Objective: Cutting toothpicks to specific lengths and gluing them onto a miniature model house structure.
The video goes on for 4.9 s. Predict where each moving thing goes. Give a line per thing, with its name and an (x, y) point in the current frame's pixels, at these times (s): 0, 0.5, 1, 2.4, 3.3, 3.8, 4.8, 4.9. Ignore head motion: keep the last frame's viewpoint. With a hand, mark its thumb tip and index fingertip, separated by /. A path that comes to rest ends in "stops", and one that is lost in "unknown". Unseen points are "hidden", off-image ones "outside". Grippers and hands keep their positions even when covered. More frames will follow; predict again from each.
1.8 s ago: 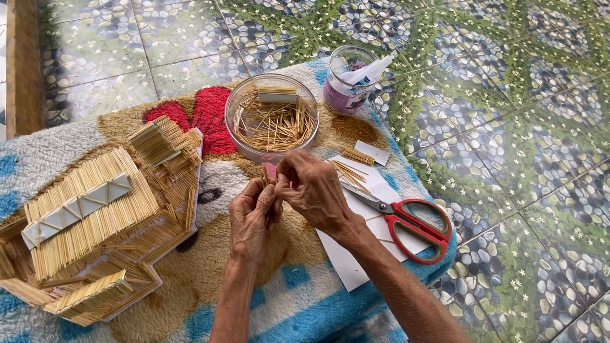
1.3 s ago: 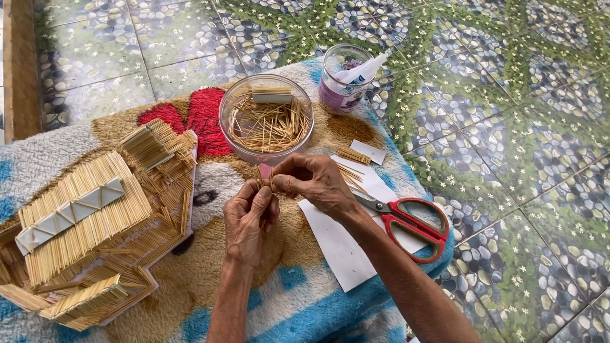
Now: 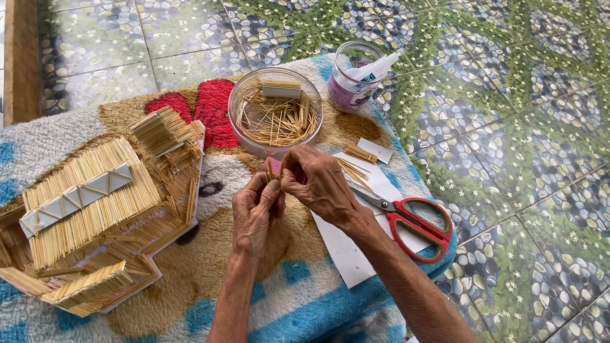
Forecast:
small bundle of toothpicks: (270, 174) (271, 172) (272, 172) (272, 176) (270, 175) (273, 177) (247, 175) (245, 174)
left hand: (278, 182)/(284, 189) (274, 180)/(282, 184) (276, 181)/(283, 188) (280, 182)/(283, 183) (281, 180)/(283, 182) (282, 182)/(285, 184) (245, 178)/(253, 169) (248, 178)/(256, 169)
right hand: (286, 170)/(285, 172) (284, 171)/(285, 172) (286, 173)/(288, 172) (288, 159)/(291, 164) (285, 172)/(287, 168) (291, 160)/(295, 151) (284, 225)/(285, 225) (307, 239)/(311, 242)

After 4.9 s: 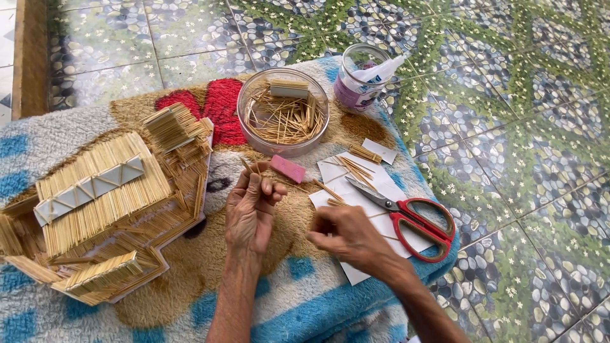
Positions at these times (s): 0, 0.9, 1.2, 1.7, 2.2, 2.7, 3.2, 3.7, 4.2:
small bundle of toothpicks: (251, 170) (264, 171) (287, 182) (307, 186) (303, 187) (300, 183) (293, 174) (288, 165) (294, 168)
left hand: (254, 174)/(261, 165) (272, 175)/(280, 179) (293, 178)/(299, 173) (307, 192)/(310, 183) (290, 182)/(298, 182) (304, 189)/(301, 183) (299, 187)/(297, 181) (291, 183)/(295, 176) (296, 184)/(301, 177)
right hand: (310, 234)/(313, 237) (295, 189)/(296, 192) (283, 174)/(281, 167) (306, 177)/(308, 174) (309, 185)/(308, 183) (295, 175)/(299, 176) (298, 170)/(290, 160) (300, 165)/(295, 156) (301, 163)/(296, 156)

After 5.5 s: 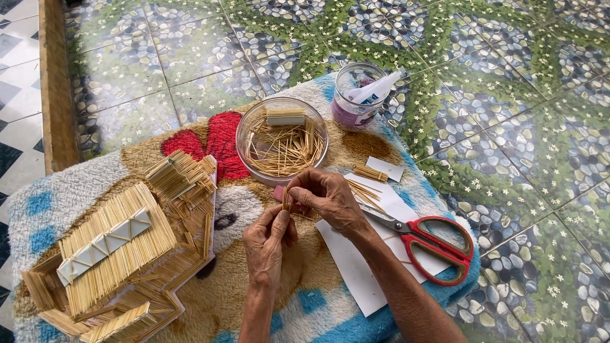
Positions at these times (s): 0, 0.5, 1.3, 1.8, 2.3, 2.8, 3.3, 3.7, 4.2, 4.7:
small bundle of toothpicks: (286, 200) (289, 202) (274, 203) (271, 198) (277, 200) (281, 202) (287, 197) (279, 207) (284, 209) (273, 192)
single toothpick: hidden (293, 192) (296, 189) (338, 174) hidden hidden hidden hidden hidden hidden
left hand: (289, 216)/(291, 206) (291, 217)/(294, 210) (279, 211)/(283, 206) (275, 208)/(279, 203) (281, 212)/(284, 207) (289, 216)/(290, 207) (291, 216)/(291, 204) (273, 209)/(278, 201) (271, 204)/(280, 204) (283, 208)/(277, 201)
right hand: (292, 197)/(290, 191) (295, 191)/(296, 186) (307, 175)/(307, 171) (351, 150)/(350, 148) (359, 181)/(360, 184) (290, 205)/(289, 196) (286, 206)/(285, 199) (311, 215)/(311, 209) (319, 221)/(320, 220) (272, 201)/(273, 195)

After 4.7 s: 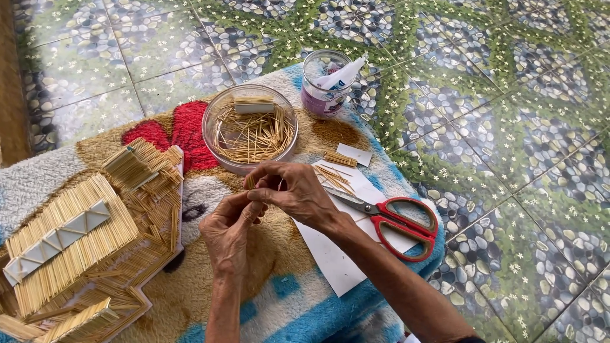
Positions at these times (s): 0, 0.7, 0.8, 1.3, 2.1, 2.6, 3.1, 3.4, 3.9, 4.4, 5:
small bundle of toothpicks: (250, 185) (228, 187) (230, 186) (232, 187) (238, 186) (249, 191) (264, 187) (269, 192) (254, 188) stops
left hand: (260, 201)/(255, 194) (240, 194)/(239, 196) (242, 195)/(241, 195) (244, 198)/(243, 197) (242, 199)/(243, 198) (255, 201)/(256, 203) (264, 203)/(266, 198) (267, 205)/(264, 195) (260, 201)/(257, 192) stops
right hand: (248, 193)/(249, 188) (279, 207)/(286, 199) (281, 209)/(287, 202) (256, 205)/(259, 201) (247, 208)/(251, 201) (258, 186)/(260, 181) (266, 189)/(262, 170) (272, 187)/(269, 177) (349, 176)/(356, 180) (341, 172)/(344, 171) (331, 171)/(332, 171)

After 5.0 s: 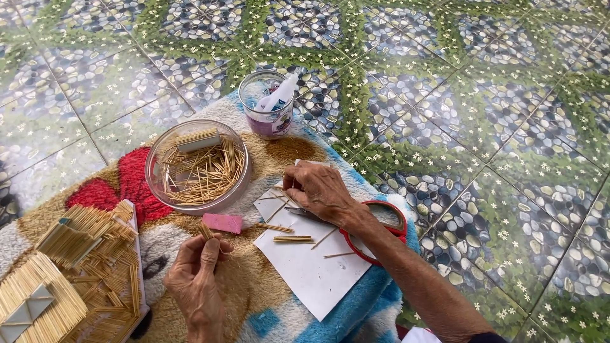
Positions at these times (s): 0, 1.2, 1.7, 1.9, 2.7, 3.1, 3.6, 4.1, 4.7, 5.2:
right hand: (290, 192)/(291, 192) (281, 194)/(281, 188) (283, 190)/(277, 181) (277, 190)/(279, 193) (295, 195)/(297, 196) (303, 199)/(304, 197) (229, 171)/(230, 173) (196, 164)/(204, 169) (194, 176)/(202, 180) (210, 170)/(216, 167)

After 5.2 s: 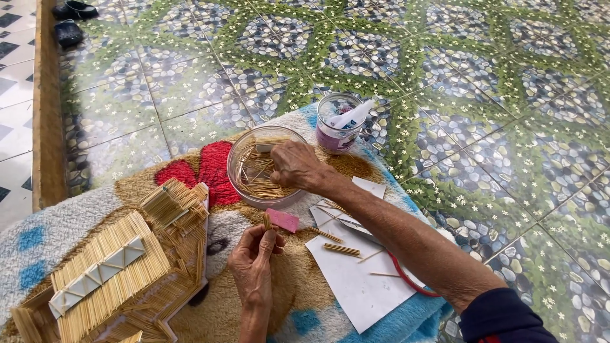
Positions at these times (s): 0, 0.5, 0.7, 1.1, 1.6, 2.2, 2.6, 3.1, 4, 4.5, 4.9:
pink rectangular block: (283, 220) (283, 220) (283, 220) (283, 220) (283, 220) (283, 220) (283, 220) (283, 220) (302, 203) (285, 198) (269, 230)
right hand: (276, 166)/(283, 165) (273, 173)/(276, 169) (275, 167)/(276, 163) (272, 169)/(267, 142) (268, 219)/(264, 211) (268, 227)/(265, 215) (272, 226)/(266, 212) (330, 189)/(325, 182) (306, 217)/(302, 195) (292, 191)/(277, 193) (286, 228)/(265, 230)

